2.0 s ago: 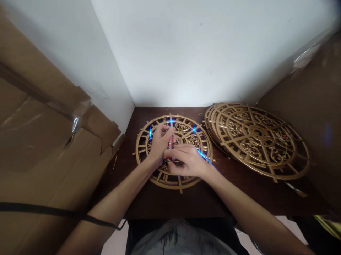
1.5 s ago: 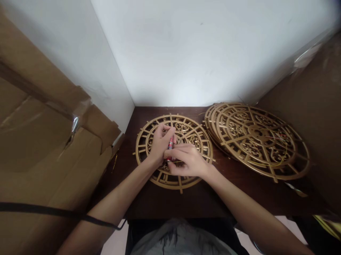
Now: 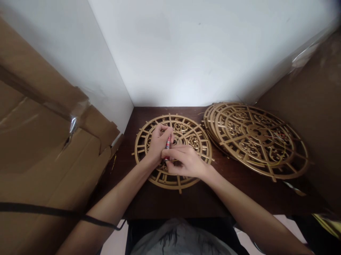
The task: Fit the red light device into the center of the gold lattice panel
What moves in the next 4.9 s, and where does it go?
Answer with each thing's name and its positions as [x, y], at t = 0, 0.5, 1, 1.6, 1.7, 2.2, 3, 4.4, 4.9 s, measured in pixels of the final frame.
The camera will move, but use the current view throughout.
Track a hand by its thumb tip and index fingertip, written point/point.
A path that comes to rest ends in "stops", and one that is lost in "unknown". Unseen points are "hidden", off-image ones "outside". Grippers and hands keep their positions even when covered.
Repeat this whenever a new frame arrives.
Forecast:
red cylindrical battery stick: [168, 147] [168, 147] [168, 147] [166, 147] [166, 147] [167, 147] [165, 152] [159, 141] [160, 145]
left hand: [174, 128]/[169, 132] [173, 128]/[168, 132] [174, 126]/[168, 131] [174, 125]/[168, 130] [174, 125]/[169, 130] [173, 123]/[170, 124] [180, 132]/[180, 135] [172, 124]/[169, 127] [173, 124]/[171, 126]
right hand: [170, 159]/[162, 158] [170, 159]/[163, 159] [168, 160]/[161, 155] [180, 140]/[175, 141] [182, 136]/[177, 138] [182, 131]/[181, 130] [186, 128]/[188, 125] [175, 136]/[175, 138] [179, 131]/[179, 133]

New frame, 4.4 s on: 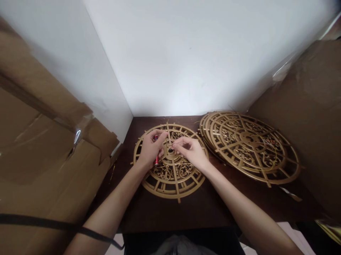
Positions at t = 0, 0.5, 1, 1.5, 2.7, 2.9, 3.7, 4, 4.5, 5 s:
red cylindrical battery stick: [157, 150] [158, 153] [160, 154] [163, 153] [164, 154] [166, 152] [166, 147] [167, 147] stops
left hand: [170, 133]/[167, 136] [171, 134]/[169, 135] [172, 137]/[171, 136] [171, 143]/[173, 134] [172, 135]/[170, 132] [174, 138]/[173, 133] [177, 140]/[174, 132] [179, 142]/[175, 134] [180, 140]/[181, 137] [179, 141]/[179, 136]
right hand: [172, 145]/[173, 147] [176, 140]/[177, 142] [177, 139]/[178, 141] stops

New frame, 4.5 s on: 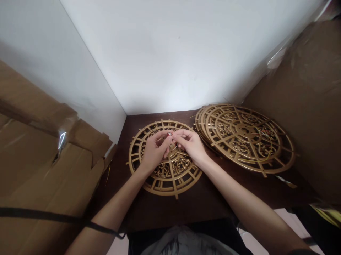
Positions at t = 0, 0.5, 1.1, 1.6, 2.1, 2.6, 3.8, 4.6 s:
red cylindrical battery stick: [163, 145] [163, 145] [162, 146] [163, 149] [162, 155] [159, 150] [161, 150] [163, 149]
left hand: [173, 137]/[175, 133] [173, 138]/[173, 133] [173, 138]/[174, 135] [171, 136]/[170, 134] [171, 136]/[169, 135] [164, 131]/[162, 132] [164, 131]/[160, 134] [162, 132]/[159, 134]
right hand: [172, 135]/[172, 137] [172, 136]/[173, 137] [171, 137]/[172, 137] [173, 140]/[171, 135] [175, 139]/[172, 140] [167, 153]/[166, 153] [166, 164]/[172, 166] [168, 162]/[174, 163]

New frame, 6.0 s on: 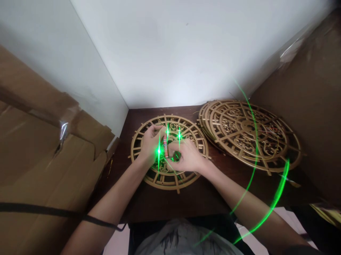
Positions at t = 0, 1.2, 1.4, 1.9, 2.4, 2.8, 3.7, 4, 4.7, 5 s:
red cylindrical battery stick: [166, 146] [165, 146] [165, 146] [165, 146] [165, 145] [165, 145] [164, 144] [159, 144] [158, 143] [156, 141]
left hand: [169, 127]/[164, 130] [168, 127]/[163, 129] [168, 127]/[164, 129] [168, 127]/[164, 129] [166, 127]/[163, 129] [166, 127]/[162, 129] [165, 126]/[162, 128] [164, 125]/[161, 127] [162, 125]/[159, 126] [159, 124]/[156, 124]
right hand: [169, 158]/[175, 159] [169, 158]/[174, 159] [169, 159]/[176, 160] [169, 159]/[176, 160] [169, 158]/[176, 159] [169, 158]/[175, 160] [169, 157]/[163, 152] [178, 141]/[174, 142] [178, 143]/[170, 149] [175, 144]/[167, 146]

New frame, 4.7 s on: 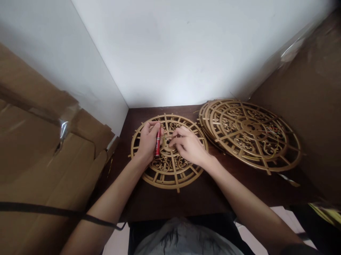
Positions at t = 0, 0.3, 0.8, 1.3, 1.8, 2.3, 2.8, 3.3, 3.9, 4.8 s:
red cylindrical battery stick: [158, 142] [156, 140] [157, 142] [158, 142] [156, 147] [156, 148] [156, 148] [156, 146] [153, 143] [154, 143]
left hand: [162, 124]/[159, 125] [159, 123]/[156, 123] [161, 124]/[159, 124] [161, 124]/[160, 124] [172, 134]/[171, 140] [172, 140]/[172, 144] [170, 137]/[169, 141] [172, 132]/[170, 135] [169, 127]/[165, 129] [169, 126]/[165, 128]
right hand: [178, 143]/[170, 148] [175, 143]/[167, 145] [166, 149]/[164, 147] [167, 147]/[169, 148] [173, 136]/[174, 140] [173, 136]/[172, 137] [173, 142]/[171, 137] [175, 138]/[175, 136] [174, 134]/[174, 132] [176, 140]/[175, 144]

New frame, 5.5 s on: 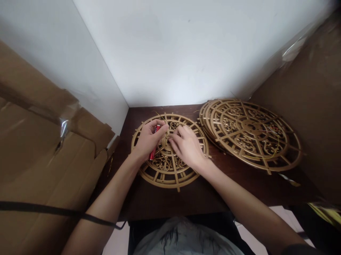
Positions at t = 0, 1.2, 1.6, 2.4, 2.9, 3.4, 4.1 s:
right hand: [172, 139]/[169, 139] [172, 135]/[174, 143] [173, 133]/[173, 137] [175, 132]/[174, 136] [175, 133]/[174, 135] [176, 130]/[175, 133] [178, 128]/[177, 130]

